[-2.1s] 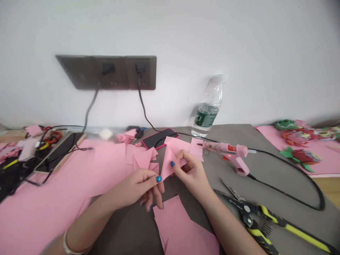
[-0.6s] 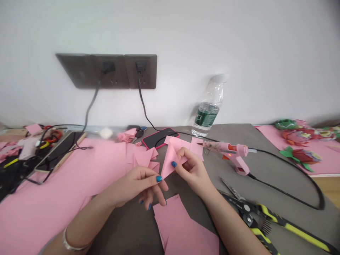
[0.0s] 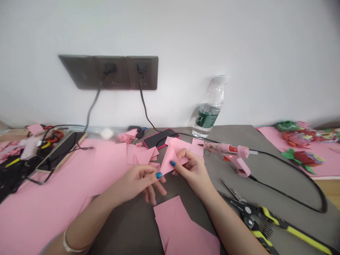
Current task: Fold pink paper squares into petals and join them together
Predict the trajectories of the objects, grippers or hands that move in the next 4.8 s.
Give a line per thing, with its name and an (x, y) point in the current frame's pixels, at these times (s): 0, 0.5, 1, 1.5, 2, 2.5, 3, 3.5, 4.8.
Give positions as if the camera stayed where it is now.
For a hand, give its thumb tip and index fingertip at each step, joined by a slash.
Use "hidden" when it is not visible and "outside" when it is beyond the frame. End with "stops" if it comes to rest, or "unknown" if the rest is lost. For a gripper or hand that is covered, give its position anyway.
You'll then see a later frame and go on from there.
pink paper folded into a triangular petal: (169, 160) (172, 185) (166, 186) (166, 175) (167, 174) (168, 180) (168, 180) (168, 179) (167, 183)
left hand: (164, 174)/(164, 185) (161, 185)/(153, 195) (160, 167)/(161, 170) (164, 173)/(171, 174) (165, 174)/(175, 172) (159, 177)/(167, 183) (160, 175)/(168, 175) (165, 178)/(171, 175) (164, 174)/(160, 190)
right hand: (169, 160)/(178, 165) (174, 163)/(169, 157) (164, 168)/(172, 179) (170, 163)/(163, 165) (171, 163)/(161, 159) (167, 162)/(160, 169) (170, 165)/(164, 167) (171, 165)/(164, 166) (173, 162)/(169, 170)

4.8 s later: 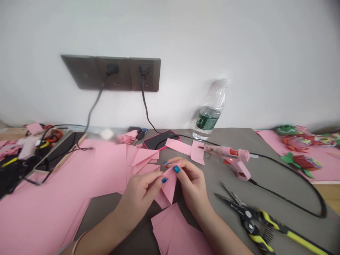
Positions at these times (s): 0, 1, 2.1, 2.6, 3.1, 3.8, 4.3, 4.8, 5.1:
left hand: (164, 176)/(160, 192) (159, 178)/(162, 189) (160, 176)/(155, 191) (160, 172)/(150, 188) (164, 174)/(162, 189) (162, 173)/(165, 186) (160, 174)/(155, 193) (157, 179)/(145, 190) (156, 179)/(144, 188)
right hand: (174, 164)/(169, 172) (177, 164)/(172, 169) (167, 167)/(156, 172) (171, 162)/(164, 177) (176, 160)/(177, 180) (175, 162)/(168, 178) (171, 165)/(166, 172) (171, 164)/(174, 182) (168, 166)/(176, 186)

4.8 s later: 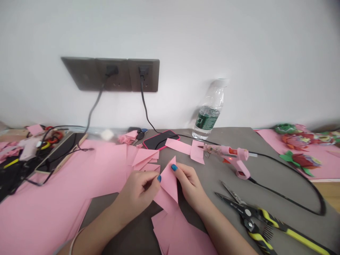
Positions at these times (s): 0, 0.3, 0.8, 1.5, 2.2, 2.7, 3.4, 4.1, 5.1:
pink paper folded into a triangular petal: (168, 185) (168, 187) (160, 208) (153, 170) (163, 163) (168, 170) (171, 169) (170, 170) (170, 175)
left hand: (158, 178)/(145, 190) (156, 179)/(144, 187) (159, 173)/(149, 185) (140, 152)/(138, 166) (159, 170)/(160, 183) (161, 174)/(158, 192) (161, 174)/(158, 184) (159, 175)/(155, 188) (160, 181)/(154, 189)
right hand: (171, 163)/(174, 182) (168, 166)/(176, 185) (158, 182)/(174, 195) (165, 168)/(171, 188) (172, 160)/(171, 168) (164, 170)/(162, 173) (164, 171)/(164, 174) (162, 174)/(161, 176) (163, 175)/(163, 177)

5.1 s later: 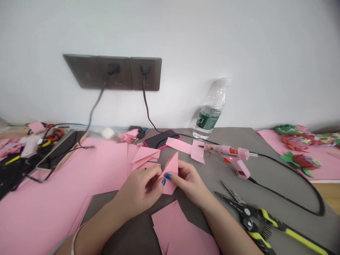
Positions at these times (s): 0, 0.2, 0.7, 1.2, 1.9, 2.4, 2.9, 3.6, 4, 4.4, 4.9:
pink paper folded into a triangular petal: (171, 174) (171, 174) (170, 175) (168, 184) (171, 187) (169, 186) (169, 185) (166, 217) (155, 191) (153, 173) (161, 167)
left hand: (160, 180)/(154, 188) (161, 178)/(155, 187) (160, 177)/(154, 188) (156, 181)/(149, 188) (156, 188)/(149, 191) (156, 185)/(148, 188) (157, 180)/(147, 186) (164, 175)/(155, 190) (142, 154)/(133, 169) (135, 146)/(130, 162) (162, 169)/(157, 167)
right hand: (164, 173)/(164, 175) (164, 173)/(164, 176) (164, 173)/(164, 176) (171, 164)/(163, 176) (177, 159)/(168, 159) (173, 162)/(164, 167) (180, 157)/(177, 173) (159, 188)/(174, 196) (162, 180)/(178, 192) (173, 160)/(177, 177) (171, 161)/(176, 172)

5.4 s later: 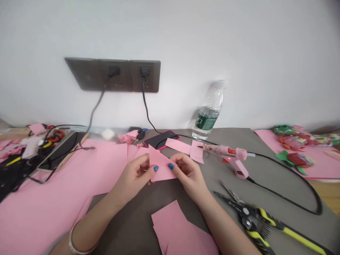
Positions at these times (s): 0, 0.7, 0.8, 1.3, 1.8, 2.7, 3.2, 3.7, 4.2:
pink paper folded into a triangular petal: (161, 165) (160, 180) (160, 178) (160, 184) (159, 196) (162, 186) (160, 177) (152, 170) (152, 170)
stack of pink paper squares: (178, 232) (178, 232) (178, 232) (178, 232) (178, 232) (178, 232) (178, 232) (185, 239) (184, 238)
left hand: (157, 166)/(156, 170) (159, 169)/(161, 169) (161, 170)/(161, 168) (161, 171)/(162, 180) (160, 175)/(154, 188) (157, 175)/(151, 185) (152, 169)/(146, 180) (184, 243)/(190, 210) (184, 253)/(182, 210)
right hand: (170, 164)/(169, 165) (172, 165)/(169, 167) (169, 165)/(168, 162) (169, 166)/(170, 174) (166, 169)/(170, 179) (166, 166)/(167, 173) (181, 152)/(180, 161) (182, 150)/(181, 163) (181, 152)/(178, 160)

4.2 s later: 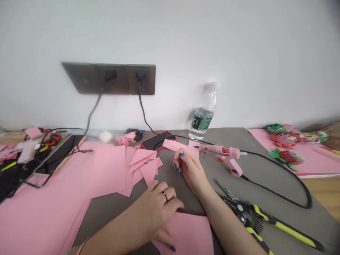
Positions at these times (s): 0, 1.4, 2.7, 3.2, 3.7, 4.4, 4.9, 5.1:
pink paper folded into a triangular petal: (150, 171) (150, 177) hidden hidden (164, 186) (151, 188) (155, 185) (157, 184)
pink paper square: (187, 232) (171, 157) (164, 164) (161, 169) (165, 163) (163, 164) (161, 164) (166, 174)
stack of pink paper squares: (182, 237) (173, 230) stops
left hand: (182, 252)/(180, 210) (148, 167)/(148, 164) (156, 164)/(159, 162) (157, 166)/(160, 159) (160, 170)/(163, 163) (154, 168)/(148, 178) unknown
right hand: (178, 152)/(175, 160) (175, 154)/(172, 146) (170, 157)/(168, 157) (171, 158)/(172, 160) (170, 159)/(167, 157) (173, 157)/(173, 159) (168, 162)/(164, 160) (173, 164)/(160, 163)

